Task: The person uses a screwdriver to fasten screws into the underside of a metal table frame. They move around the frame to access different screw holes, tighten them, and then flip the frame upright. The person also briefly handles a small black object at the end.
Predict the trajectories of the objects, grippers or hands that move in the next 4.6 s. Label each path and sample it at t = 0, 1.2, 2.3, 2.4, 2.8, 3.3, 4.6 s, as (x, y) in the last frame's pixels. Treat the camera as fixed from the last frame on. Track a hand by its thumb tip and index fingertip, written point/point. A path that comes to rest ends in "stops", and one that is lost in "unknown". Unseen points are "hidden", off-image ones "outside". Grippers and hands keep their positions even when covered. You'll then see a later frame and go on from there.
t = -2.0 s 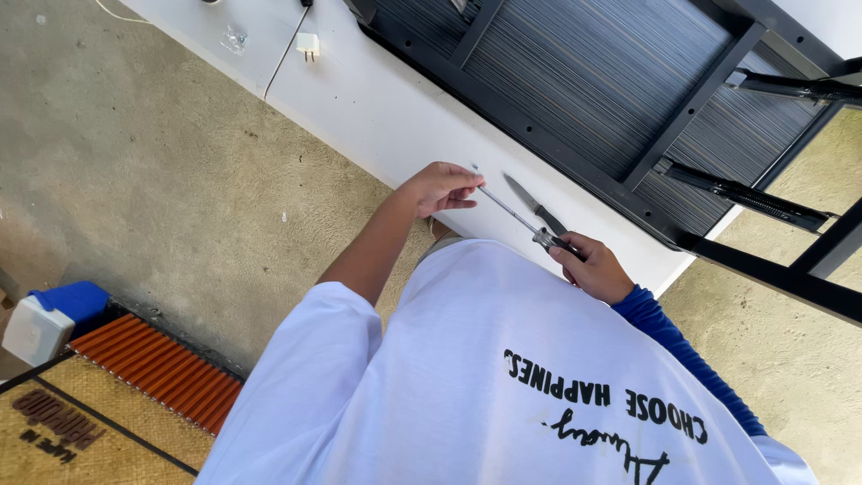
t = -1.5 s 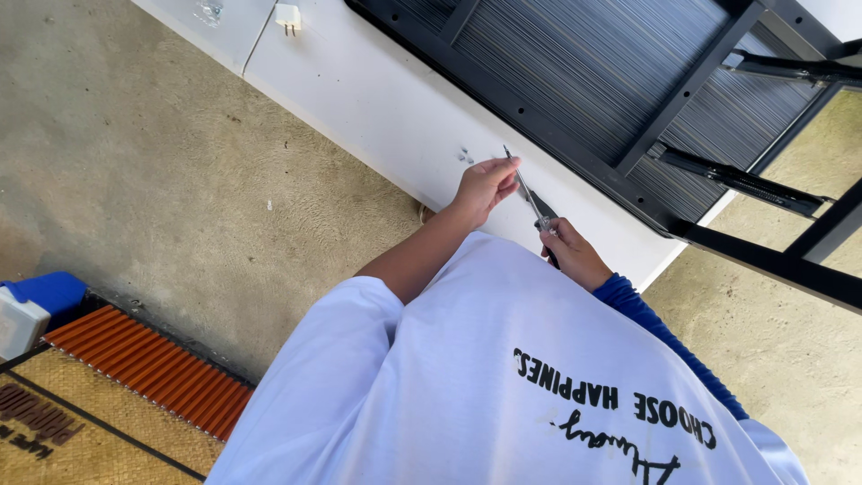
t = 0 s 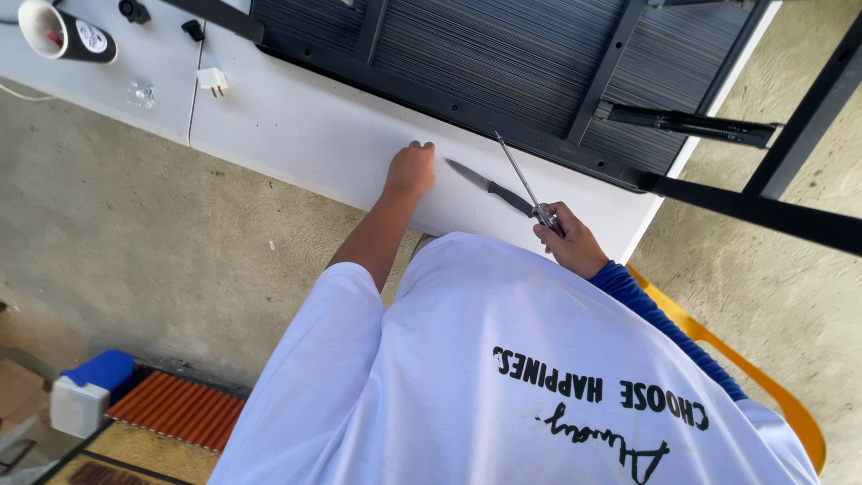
screwdriver with clear and black handle: (537, 206) (556, 279) (704, 302) (714, 310) outside outside outside
small silver screw: (498, 136) (557, 197) (649, 246) (662, 256) (814, 134) outside outside
left hand: (423, 166)/(424, 155) (412, 167)/(409, 163) (588, 262)/(581, 250) (606, 280)/(598, 266) (707, 222)/(694, 207) (757, 33)/(716, 36) outside
right hand: (535, 228)/(540, 221) (546, 297)/(550, 290) (704, 324)/(705, 311) (714, 332)/(713, 317) outside/(860, 209) outside outside

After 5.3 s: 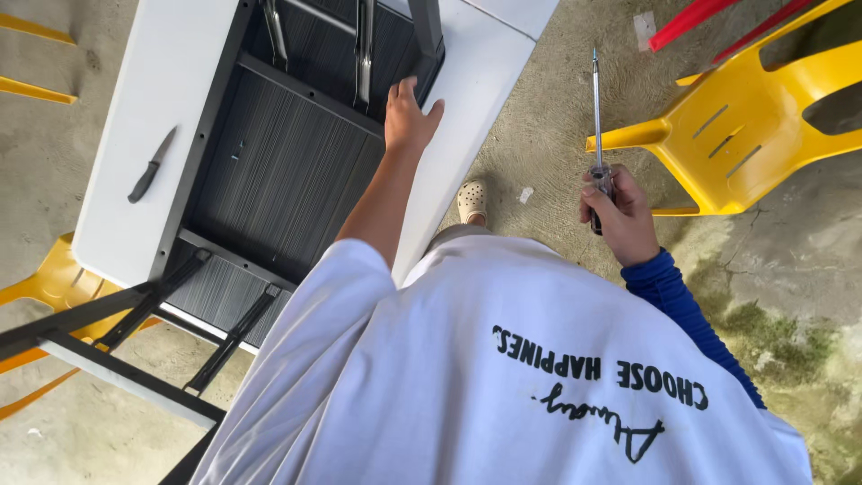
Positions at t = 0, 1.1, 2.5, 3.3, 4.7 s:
screwdriver with clear and black handle: (599, 167) outside (397, 72) (393, 77) (386, 79)
small silver screw: (595, 53) outside (372, 103) hidden hidden
left hand: (438, 104)/(411, 82) (446, 83)/(397, 62) (424, 133)/(418, 106) (420, 136)/(415, 111) (422, 135)/(415, 118)
right hand: (587, 191)/(587, 185) (616, 19)/(617, 11) (414, 62)/(412, 54) (410, 70)/(401, 63) (406, 72)/(407, 69)

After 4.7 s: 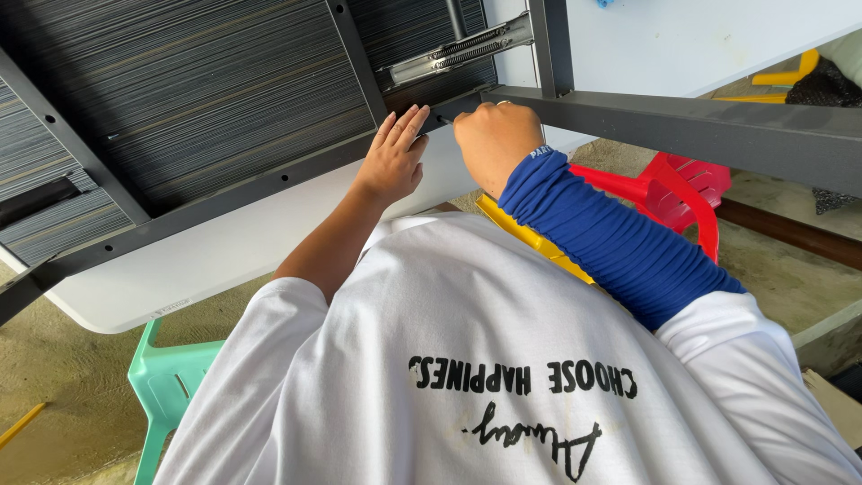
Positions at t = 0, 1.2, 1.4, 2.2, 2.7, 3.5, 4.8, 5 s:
screwdriver with clear and black handle: (453, 123) (481, 133) (478, 131) (461, 120) (454, 122) (448, 126) (462, 134) (466, 131)
left hand: (417, 161)/(423, 140) (417, 162)/(419, 151) (418, 161)/(418, 152) (417, 161)/(417, 152) (429, 152)/(428, 134) (444, 126)/(440, 122) (440, 130)/(441, 125) (440, 135)/(441, 134)
right hand: (476, 141)/(479, 137) (500, 157)/(502, 143) (496, 155)/(499, 140) (483, 136)/(484, 131) (476, 136)/(477, 133) (475, 138)/(466, 118) (475, 144)/(488, 130) (474, 132)/(490, 143)

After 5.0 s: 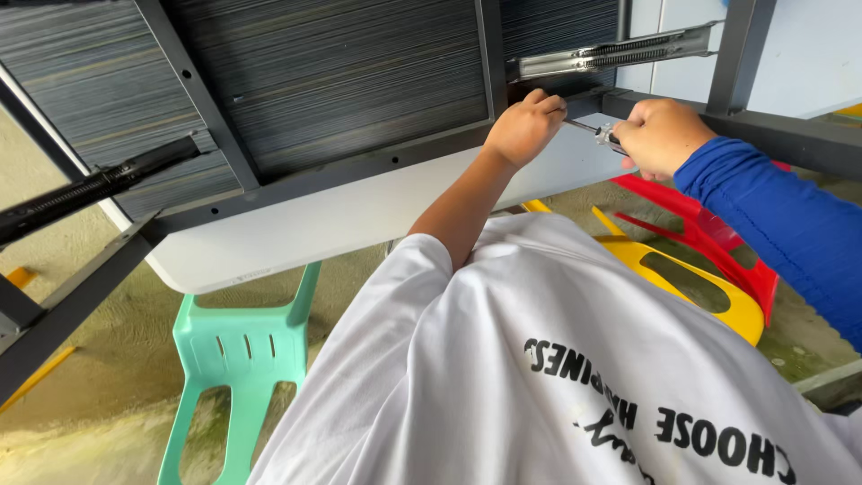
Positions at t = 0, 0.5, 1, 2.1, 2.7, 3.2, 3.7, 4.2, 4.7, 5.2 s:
left hand: (553, 132)/(553, 130) (558, 128)/(559, 118) (562, 124)/(562, 114) (549, 115)/(565, 91) (565, 125)/(578, 95) (567, 128)/(577, 97) (564, 126)/(578, 95) stops
right hand: (611, 134)/(621, 147) (606, 139)/(615, 126) (615, 162)/(616, 144) (620, 148)/(623, 126) (630, 153)/(625, 136) (619, 146)/(630, 130) (615, 145)/(636, 151) (613, 150)/(632, 115) (613, 136)/(630, 135) (608, 136)/(633, 145)

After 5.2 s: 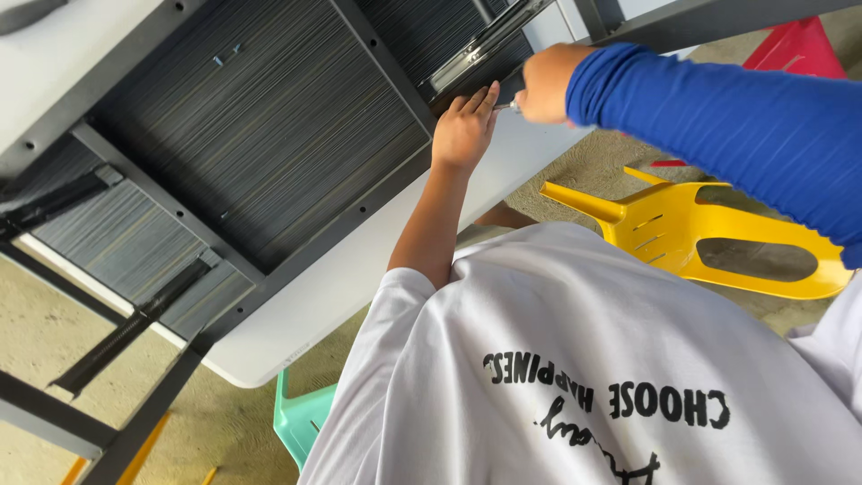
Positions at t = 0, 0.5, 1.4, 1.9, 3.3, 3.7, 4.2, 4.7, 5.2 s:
screwdriver with clear and black handle: (512, 106) (500, 107) hidden hidden hidden (496, 117) stops
left hand: (496, 110)/(495, 81) (497, 112)/(497, 81) (488, 118)/(494, 83) (478, 127)/(476, 94) (493, 118)/(491, 97) (492, 118)/(492, 98) (492, 118)/(489, 95) (416, 90)/(394, 90) (497, 138)/(484, 108)
right hand: (524, 106)/(555, 103) (530, 124)/(524, 90) (538, 109)/(528, 95) (522, 95)/(518, 91) (522, 128)/(518, 110) (528, 131)/(524, 111) (523, 123)/(528, 107) (522, 118)/(542, 106) (529, 112)/(530, 101)

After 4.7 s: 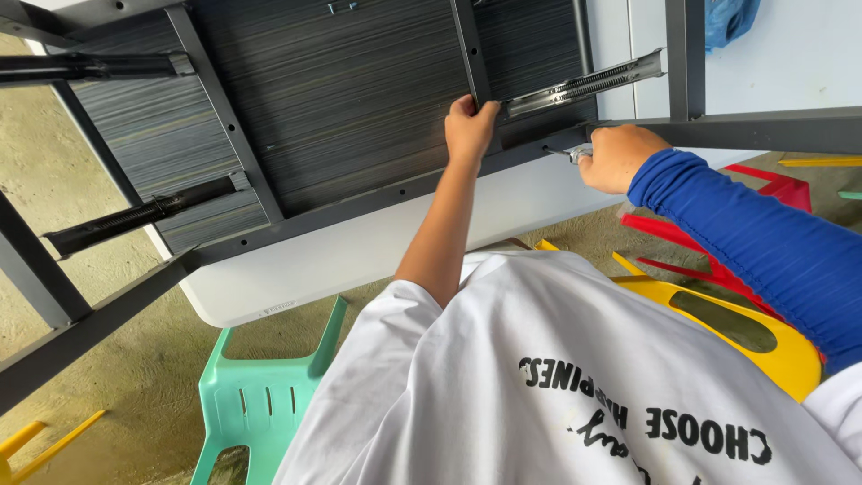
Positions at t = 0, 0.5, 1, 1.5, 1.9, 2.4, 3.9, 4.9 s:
screwdriver with clear and black handle: (571, 154) (566, 151) (571, 153) (573, 152) (575, 145) (591, 180) (406, 278) (229, 287)
small silver screw: hidden hidden hidden hidden hidden hidden (326, 266) (257, 223)
left hand: (496, 101)/(471, 95) (551, 170)/(552, 139) (543, 153)/(551, 142) (545, 153)/(549, 144) (529, 168)/(534, 137) (270, 151)/(273, 156) (319, 273)/(326, 268) (268, 231)/(262, 213)
right hand: (585, 158)/(603, 156) (592, 156)/(596, 147) (594, 165)/(599, 142) (594, 165)/(602, 158) (578, 138)/(621, 151) (606, 192)/(624, 189) (429, 266)/(442, 280) (251, 294)/(243, 275)

